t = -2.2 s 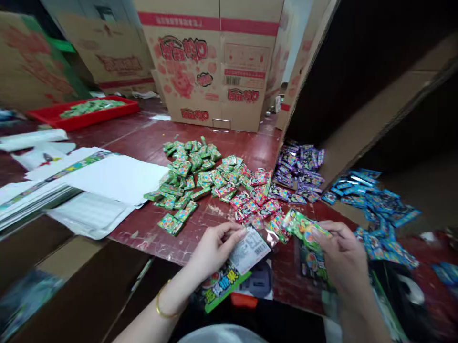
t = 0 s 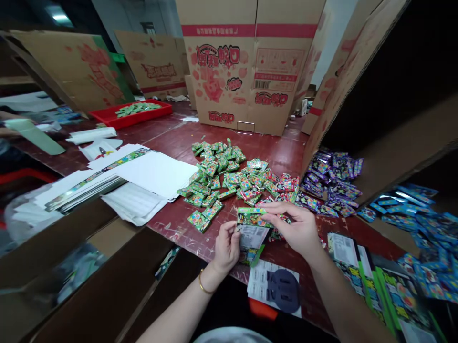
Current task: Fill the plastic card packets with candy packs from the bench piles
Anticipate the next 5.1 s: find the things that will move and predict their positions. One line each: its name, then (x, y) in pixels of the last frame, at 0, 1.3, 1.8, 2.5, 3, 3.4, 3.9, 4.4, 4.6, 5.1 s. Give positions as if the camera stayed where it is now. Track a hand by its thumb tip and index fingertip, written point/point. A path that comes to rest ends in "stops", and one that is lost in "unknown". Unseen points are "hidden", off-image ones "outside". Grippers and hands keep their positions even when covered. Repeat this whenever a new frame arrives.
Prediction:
black and green plastic card packet: (250, 244) (237, 242) (239, 247) (248, 249) (244, 247) (241, 238) (257, 307) (270, 321) (271, 325) (274, 328)
green candy pack: (253, 217) (239, 228) (241, 233) (241, 237) (246, 235) (238, 223) hidden hidden hidden hidden
left hand: (237, 231)/(237, 223) (224, 241)/(223, 235) (222, 245)/(227, 245) (225, 250)/(235, 244) (242, 242)/(242, 242) (238, 231)/(232, 224) (275, 259)/(272, 254) (289, 271)/(287, 265) (291, 276)/(285, 268) (291, 282)/(281, 269)
right hand: (264, 217)/(263, 215) (252, 236)/(255, 221) (256, 241)/(247, 237) (252, 237)/(247, 234) (256, 238)/(245, 237) (301, 261)/(298, 259) (299, 262)/(299, 266) (296, 262)/(298, 244) (294, 262)/(292, 239) (300, 256)/(305, 244)

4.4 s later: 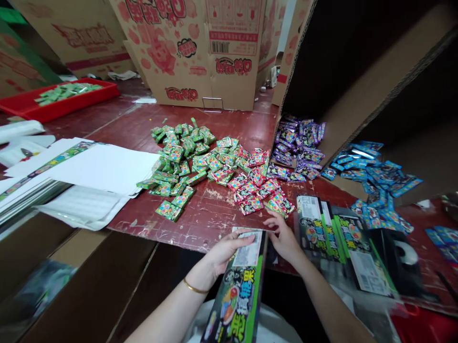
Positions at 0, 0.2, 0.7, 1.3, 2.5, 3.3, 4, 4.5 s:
black and green plastic card packet: (240, 288) (242, 290) (245, 293) (251, 284) (236, 275) (241, 299) (249, 301) (250, 307)
left hand: (256, 241)/(256, 235) (258, 244)/(255, 238) (259, 249)/(253, 240) (274, 243)/(260, 223) (236, 245)/(215, 222) (241, 245)/(232, 240) (248, 246)/(251, 248) (262, 257)/(256, 253)
right hand: (268, 230)/(269, 214) (266, 231)/(263, 211) (269, 225)/(274, 213) (265, 226)/(270, 204) (258, 235)/(271, 212) (259, 252)/(272, 231) (267, 242)/(269, 222) (269, 252)/(272, 230)

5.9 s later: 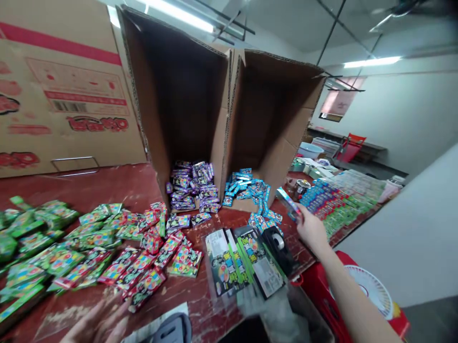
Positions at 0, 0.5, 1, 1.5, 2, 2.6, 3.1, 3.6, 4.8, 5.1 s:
black and green plastic card packet: (221, 261) (221, 261) (225, 268) (202, 317) outside outside (185, 318) (167, 334) outside outside
blue candy pack: hidden hidden hidden hidden hidden hidden hidden (255, 223) (199, 273) (202, 301)
right hand: (298, 219)/(296, 207) (266, 216)/(262, 212) (205, 247)/(213, 240) (199, 280)/(203, 272) (196, 328)/outside outside (197, 294)/(188, 281) (255, 224)/(261, 221) (199, 267)/(201, 244) (201, 294)/(190, 281)

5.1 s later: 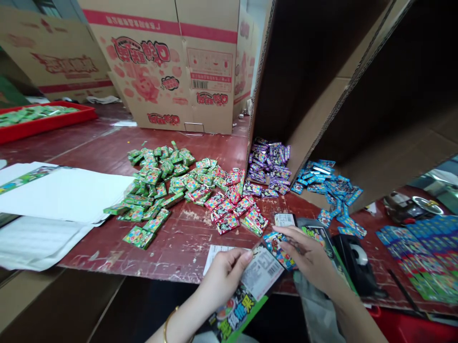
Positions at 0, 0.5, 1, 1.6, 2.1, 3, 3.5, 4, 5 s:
black and green plastic card packet: (245, 293) (248, 285) (241, 273) (218, 254) (221, 271) (223, 278) (192, 273) (192, 269) (197, 280)
purple candy pack: hidden hidden hidden (256, 197) (255, 214) (242, 233) hidden hidden hidden
red candy pack: hidden hidden hidden hidden hidden hidden hidden (240, 212) (233, 230)
left hand: (251, 254)/(251, 272) (253, 249)/(249, 267) (242, 236)/(242, 251) (219, 226)/(220, 239) (226, 232)/(223, 249) (230, 235)/(231, 247) (197, 232)/(198, 243) (198, 236)/(201, 244) (206, 242)/(216, 246)
right hand: (282, 244)/(273, 230) (285, 241)/(286, 233) (263, 228)/(261, 235) (254, 195)/(254, 196) (257, 207)/(261, 203) (244, 230)/(243, 223) (217, 234)/(217, 241) (243, 213)/(241, 211) (229, 219)/(229, 211)

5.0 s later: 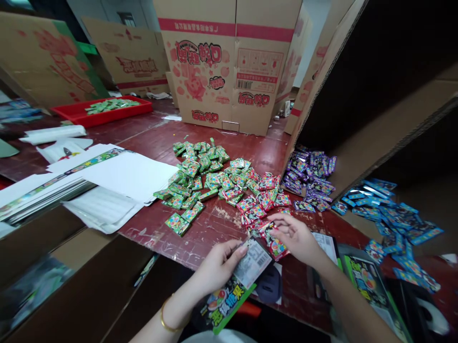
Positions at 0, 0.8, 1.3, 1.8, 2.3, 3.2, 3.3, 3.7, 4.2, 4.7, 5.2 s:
black and green plastic card packet: (235, 284) (234, 289) (194, 264) (188, 250) (194, 250) (198, 283) (202, 292) (192, 338) outside (207, 291) (213, 245)
red candy pack: (275, 241) (271, 254) hidden hidden hidden hidden hidden hidden hidden hidden hidden
green candy pack: hidden hidden hidden hidden hidden (218, 221) (222, 230) (213, 256) (228, 270) (224, 240) (208, 221)
left hand: (248, 248)/(253, 253) (250, 253)/(249, 266) (204, 228)/(213, 231) (192, 218)/(202, 222) (199, 220)/(208, 225) (203, 241)/(214, 241) (204, 251)/(215, 250) (196, 284)/(206, 284) (206, 295)/(216, 302) (212, 251)/(220, 255) (205, 231)/(212, 224)
right hand: (272, 228)/(271, 219) (265, 241)/(262, 241) (223, 221)/(226, 227) (208, 214)/(206, 211) (211, 217)/(211, 221) (220, 219)/(220, 207) (223, 228)/(222, 218) (214, 248)/(210, 243) (219, 272)/(214, 263) (219, 233)/(218, 237) (218, 226)/(208, 217)

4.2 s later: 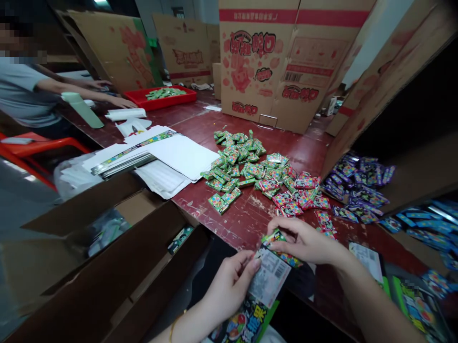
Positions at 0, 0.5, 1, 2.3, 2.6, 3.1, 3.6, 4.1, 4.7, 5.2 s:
black and green plastic card packet: (255, 299) (262, 259) (262, 224) (262, 232) (264, 233) (267, 231) (267, 230) (243, 245) (263, 272) (276, 286)
blue candy pack: hidden hidden hidden hidden hidden hidden hidden (230, 283) (248, 306) hidden
green candy pack: (281, 248) (282, 220) (262, 201) (263, 218) (265, 223) (265, 221) (270, 220) hidden hidden hidden
left hand: (261, 262)/(265, 272) (269, 227)/(272, 234) (253, 211)/(257, 207) (253, 225)/(254, 214) (255, 235)/(263, 224) (255, 236)/(264, 224) (262, 229)/(266, 222) (261, 205)/(259, 205) (282, 242)/(284, 241) (300, 243)/(290, 236)
right hand: (273, 247)/(268, 239) (278, 213)/(275, 217) (270, 208)/(264, 197) (278, 226)/(275, 214) (276, 232)/(270, 225) (277, 222)/(272, 220) (278, 230)/(271, 224) (304, 238)/(305, 237) (296, 247)/(298, 236) (318, 233)/(323, 218)

